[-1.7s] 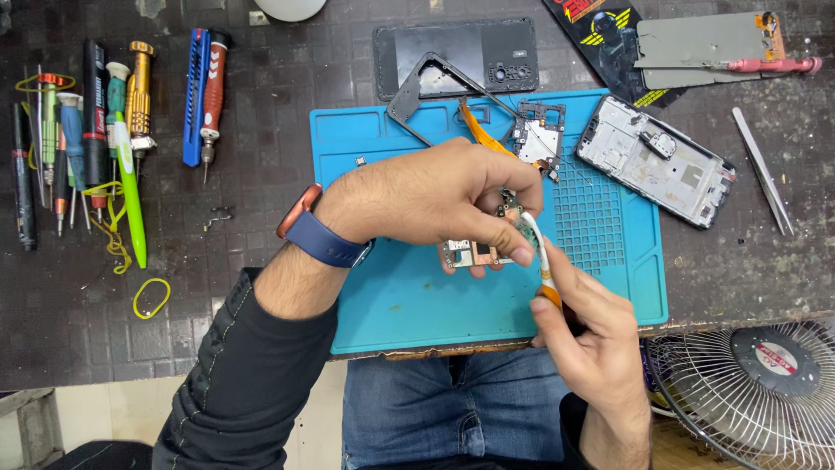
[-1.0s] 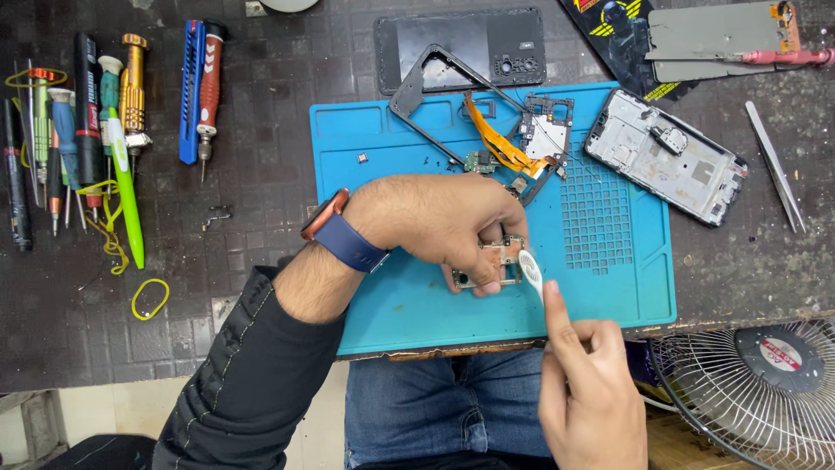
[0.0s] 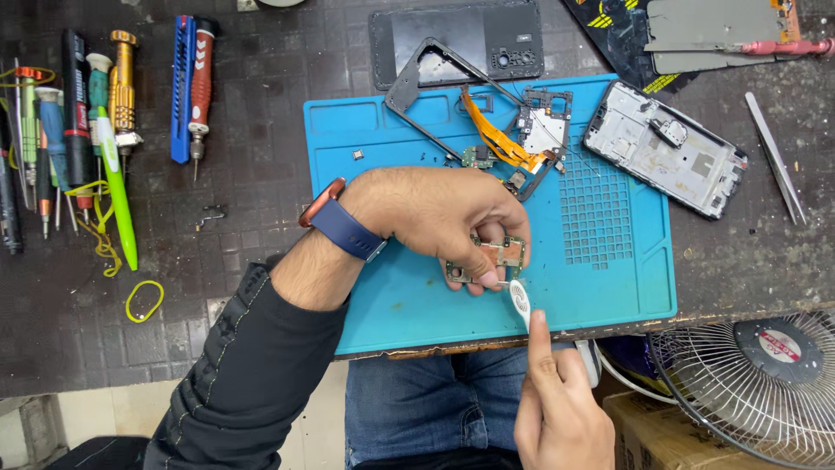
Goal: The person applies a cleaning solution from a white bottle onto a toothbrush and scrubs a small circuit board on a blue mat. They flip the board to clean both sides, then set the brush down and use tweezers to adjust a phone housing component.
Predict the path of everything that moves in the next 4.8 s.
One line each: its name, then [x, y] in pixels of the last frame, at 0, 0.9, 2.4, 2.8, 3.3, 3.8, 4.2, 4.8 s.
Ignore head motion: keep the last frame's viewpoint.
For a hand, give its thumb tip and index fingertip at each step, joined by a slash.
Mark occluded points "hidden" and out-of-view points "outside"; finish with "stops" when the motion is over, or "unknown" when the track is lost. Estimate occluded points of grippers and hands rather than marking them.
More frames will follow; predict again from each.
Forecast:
small green circuit board: [485, 260] [491, 263] [488, 266] [490, 265] [523, 278] [500, 263] [502, 262] [497, 277]
white and orange toothbrush: [538, 350] [543, 342] hidden hidden [638, 389] [558, 349] [531, 344] [546, 347]
left hand: [497, 289]/[518, 270] [523, 238]/[519, 270] [520, 240]/[515, 270] [513, 281]/[514, 277] [485, 293]/[520, 297] [503, 278]/[511, 255] [504, 264]/[532, 246] [507, 274]/[525, 273]
right hand: [531, 374]/[536, 309] [534, 370]/[545, 314] [675, 458]/[644, 400] [693, 460]/[650, 406] [615, 391]/[595, 345] [549, 371]/[584, 320] [536, 372]/[527, 307] [571, 374]/[531, 321]

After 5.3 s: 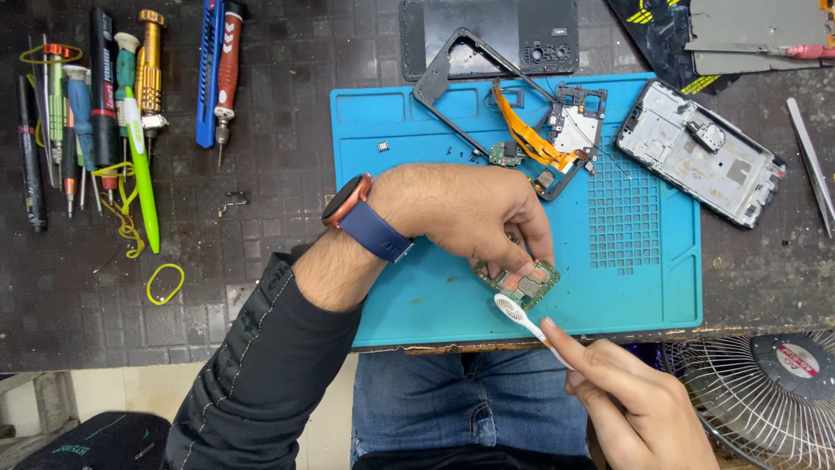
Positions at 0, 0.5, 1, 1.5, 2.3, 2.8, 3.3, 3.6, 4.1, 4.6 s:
small green circuit board: [518, 278] [511, 279] [508, 276] [500, 277] [479, 233] [488, 228] [477, 250] stops
white and orange toothbrush: [561, 354] [569, 348] [699, 195] [603, 189] [607, 174] [662, 158] [669, 180] [640, 177] [643, 203] [561, 253]
left hand: [526, 274]/[545, 269] [524, 277]/[538, 275] [517, 272]/[533, 270] [514, 274]/[526, 272] [476, 214]/[503, 208] [490, 232]/[496, 217] [484, 253]/[483, 259] [491, 256]/[478, 258] stops
right hand: [582, 380]/[550, 323] [582, 380]/[563, 316] [660, 205]/[647, 207] [590, 184]/[592, 159] [599, 179]/[596, 159] [659, 160]/[639, 151] [628, 172]/[641, 181] [620, 183]/[615, 166] [604, 199]/[626, 190] [535, 281]/[493, 281]

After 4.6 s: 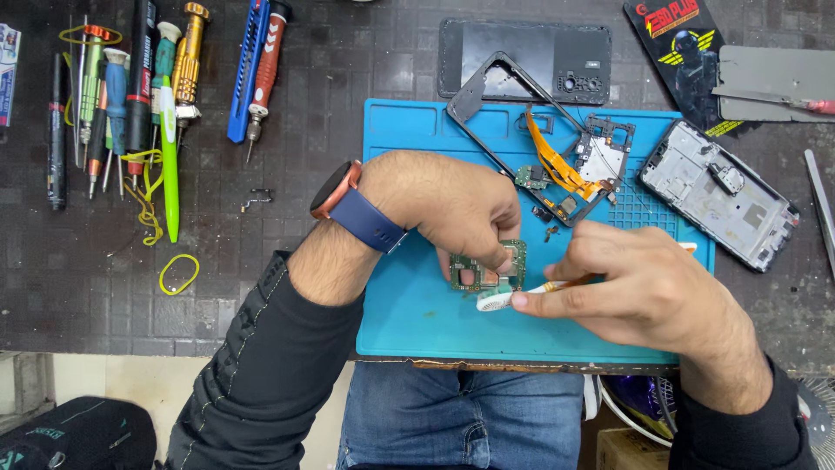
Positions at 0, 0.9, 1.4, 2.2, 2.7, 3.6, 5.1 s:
small green circuit board: [488, 268] [486, 268] [490, 271] [487, 269] [484, 268] [489, 274] [604, 220]
white and orange toothbrush: [581, 277] [571, 273] [599, 269] [607, 263] [630, 245] [612, 243] [702, 200]
left hand: [506, 270]/[492, 272] [498, 273]/[486, 266] [501, 273]/[485, 265] [504, 269]/[492, 274] [503, 272]/[490, 271] [499, 274]/[491, 262] [615, 233]/[667, 185]
right hand: [551, 302]/[514, 299] [551, 298]/[504, 292] [559, 300]/[518, 292] [560, 295]/[525, 281] [593, 266]/[565, 250] [576, 254]/[553, 234] [681, 165]/[682, 155]

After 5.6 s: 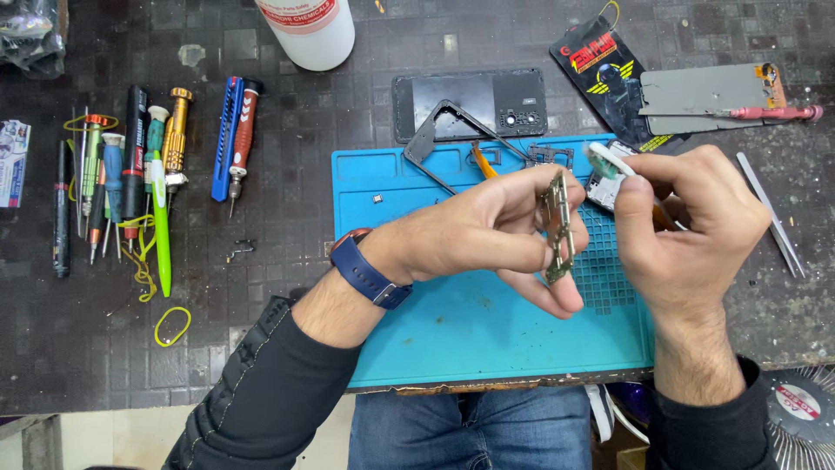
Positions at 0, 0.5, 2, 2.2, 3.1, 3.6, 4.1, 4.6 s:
small green circuit board: [557, 227] [554, 238] [523, 202] [515, 218] [502, 231] [502, 236] [505, 208] [505, 219]
white and orange toothbrush: [652, 205] [660, 207] [620, 205] [605, 216] [606, 220] [623, 209] [626, 205] [608, 214]
left hand: [550, 260]/[585, 214] [545, 268]/[580, 218] [518, 211]/[534, 164] [511, 228]/[525, 185] [492, 243]/[510, 201] [493, 246]/[511, 202] [493, 195]/[507, 177] [491, 186]/[505, 180]
right hand: [637, 170]/[632, 162] [641, 172]/[636, 161] [588, 205]/[590, 175] [568, 222]/[560, 189] [560, 233]/[547, 208] [585, 206]/[584, 185] [604, 194]/[602, 170] [568, 215]/[560, 191]

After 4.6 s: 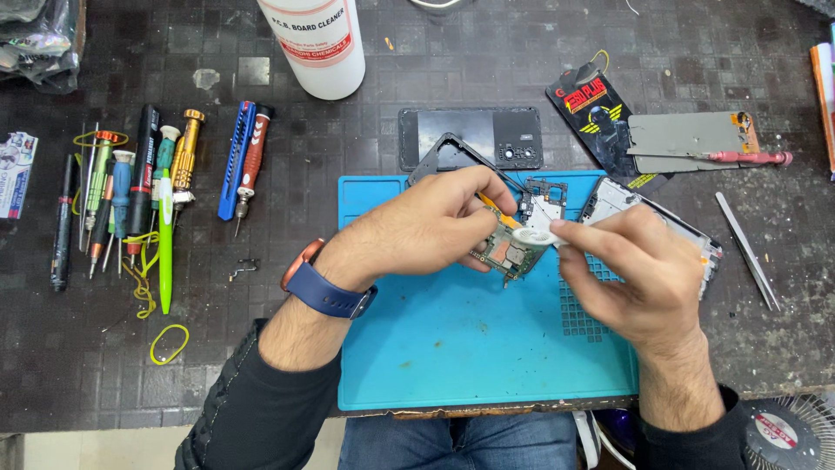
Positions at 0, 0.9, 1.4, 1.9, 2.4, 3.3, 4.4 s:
small green circuit board: [506, 248] [498, 261] [499, 267] [505, 265] [514, 296] [498, 312] [478, 346]
white and orange toothbrush: [603, 247] [573, 251] [569, 259] [602, 237] [614, 233] [581, 266] [597, 275]
left hand: [495, 217]/[506, 212] [489, 228]/[503, 221] [486, 229]/[505, 216] [487, 245]/[513, 222] [479, 304]/[534, 251] [474, 316]/[518, 274] [473, 352]/[497, 320]
right hand: [565, 247]/[559, 224] [532, 262]/[520, 247] [534, 269]/[519, 253] [566, 238]/[563, 217] [591, 221]/[593, 202] [544, 271]/[536, 258] [559, 281]/[557, 263]

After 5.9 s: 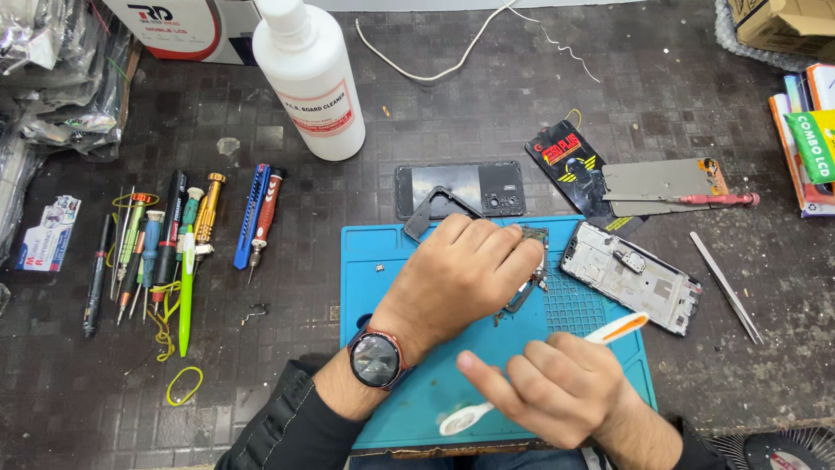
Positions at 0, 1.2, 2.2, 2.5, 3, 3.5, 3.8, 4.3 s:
small green circuit board: [532, 248] [518, 241] [524, 240] [530, 245] [530, 247] [537, 248] [534, 248] [474, 313]
white and orange toothbrush: [545, 373] [526, 375] [536, 380] [505, 403] [495, 396] [494, 404] [496, 403] [570, 360]
left hand: [520, 260]/[520, 253] [523, 260]/[518, 258] [521, 263]/[516, 271] [523, 271]/[517, 276] [527, 274]/[519, 276] [534, 269]/[523, 276] [530, 268]/[520, 279] [479, 314]/[486, 280]
right hand: [505, 365]/[472, 351] [488, 374]/[460, 349] [476, 376]/[456, 359] [462, 412]/[428, 357] [473, 392]/[425, 362] [471, 390]/[425, 364] [468, 386]/[427, 360] [522, 367]/[514, 327]

